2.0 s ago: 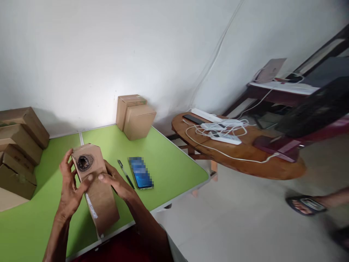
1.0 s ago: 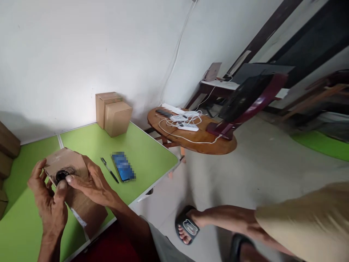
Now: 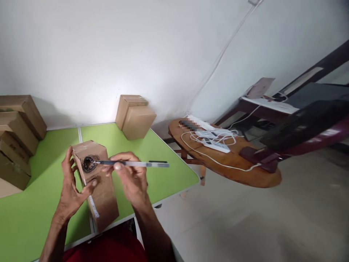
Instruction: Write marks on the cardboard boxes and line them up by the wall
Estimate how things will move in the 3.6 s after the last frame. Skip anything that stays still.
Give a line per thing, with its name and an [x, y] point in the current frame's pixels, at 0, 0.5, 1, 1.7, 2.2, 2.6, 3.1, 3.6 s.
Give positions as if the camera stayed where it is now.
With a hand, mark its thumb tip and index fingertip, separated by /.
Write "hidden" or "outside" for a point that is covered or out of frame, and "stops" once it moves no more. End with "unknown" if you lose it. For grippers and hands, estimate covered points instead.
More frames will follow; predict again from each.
long cardboard box with round hole: [97, 184] [98, 186] [98, 184] [83, 182] [85, 180] [86, 182] [90, 185] hidden
black and grey pen: [132, 164] [122, 169] [137, 156] [113, 161] [113, 172] stops
smartphone: [147, 170] [147, 170] [147, 170] [147, 170] [138, 166] [137, 168] [142, 178] [71, 201]
left hand: [97, 179]/[70, 148] [97, 179]/[71, 148] [96, 178]/[72, 148] [79, 171]/[54, 146] [84, 176]/[60, 147] [86, 175]/[64, 146] [86, 177]/[66, 149] unknown
right hand: [116, 164]/[113, 161] [98, 168]/[95, 169] [116, 153]/[114, 156] [111, 169]/[113, 172] [130, 175]/[138, 169] [129, 177]/[135, 173] [135, 186]/[124, 178] [85, 217]/[78, 201]

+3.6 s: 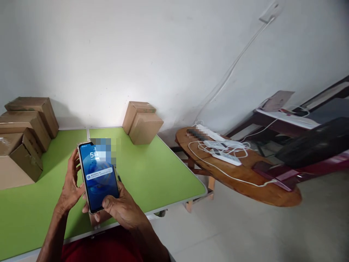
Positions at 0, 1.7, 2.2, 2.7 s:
long cardboard box with round hole: hidden [82, 193] [139, 161] [159, 132]
smartphone: [99, 176] [134, 172] stops
right hand: [98, 202]/[89, 192] [95, 209]/[99, 165] unknown

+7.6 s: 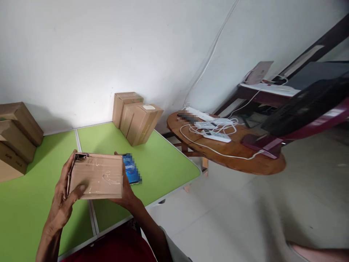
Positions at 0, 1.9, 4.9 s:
taped cardboard box with torn corner: [97, 176] [85, 182] hidden
left hand: [85, 180]/[76, 153] [83, 182]/[67, 162] unknown
right hand: [92, 200]/[113, 154] [85, 177]/[91, 165] [123, 177]/[105, 163]

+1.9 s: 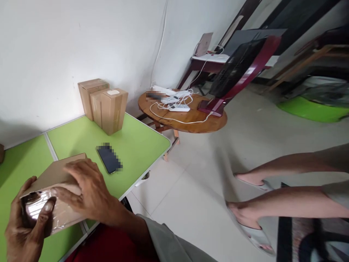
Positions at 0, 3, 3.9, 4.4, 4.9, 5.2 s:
black and grey pen: hidden [62, 185] [57, 172] [66, 172] [80, 164] [75, 157]
taped cardboard box with torn corner: [55, 195] hidden [55, 200] [62, 196] stops
right hand: [50, 190]/[58, 174] [86, 179]/[61, 171] [57, 152]/[46, 165] [40, 186]/[49, 183] [57, 173]/[67, 175] [56, 162]/[63, 164]

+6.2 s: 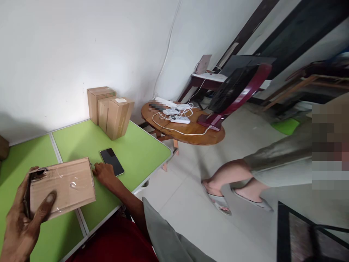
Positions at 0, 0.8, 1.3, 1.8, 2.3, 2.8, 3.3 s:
black and grey pen: [94, 171] [102, 180] stops
smartphone: [112, 162] [113, 172] [54, 216] [52, 220] [127, 164] [114, 167] [116, 168]
taped cardboard box with torn corner: [62, 188] [66, 191] [50, 200] [85, 189] [71, 193] [68, 194] hidden
left hand: [54, 188]/[37, 170] [56, 195]/[41, 175] [58, 206]/[41, 180] [62, 214]/[52, 192] [59, 199]/[40, 178] [57, 199]/[40, 180] unknown
right hand: [93, 170]/[95, 170] [109, 176]/[115, 174] [63, 243]/[67, 207] outside/[46, 217] [121, 172]/[120, 166] [112, 169]/[117, 171] unknown

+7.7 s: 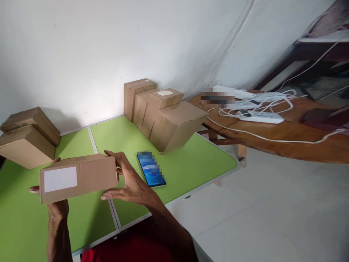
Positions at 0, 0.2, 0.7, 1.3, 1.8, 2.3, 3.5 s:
black and grey pen: hidden hidden hidden [129, 168] [129, 168] [129, 168] [126, 161]
flat cardboard box with white label and hole: [79, 178] [86, 169] [101, 189] [91, 187] [92, 186] [90, 185] [102, 182]
left hand: [28, 187]/[61, 158] [43, 186]/[71, 165] [85, 178]/[81, 167] [80, 174]/[79, 172] [82, 175]/[76, 179] unknown
right hand: [98, 199]/[102, 152] [103, 178]/[107, 155] [113, 159]/[112, 166] [90, 179]/[102, 161] [83, 176]/[105, 147] [86, 177]/[104, 151] [132, 169]/[130, 168]

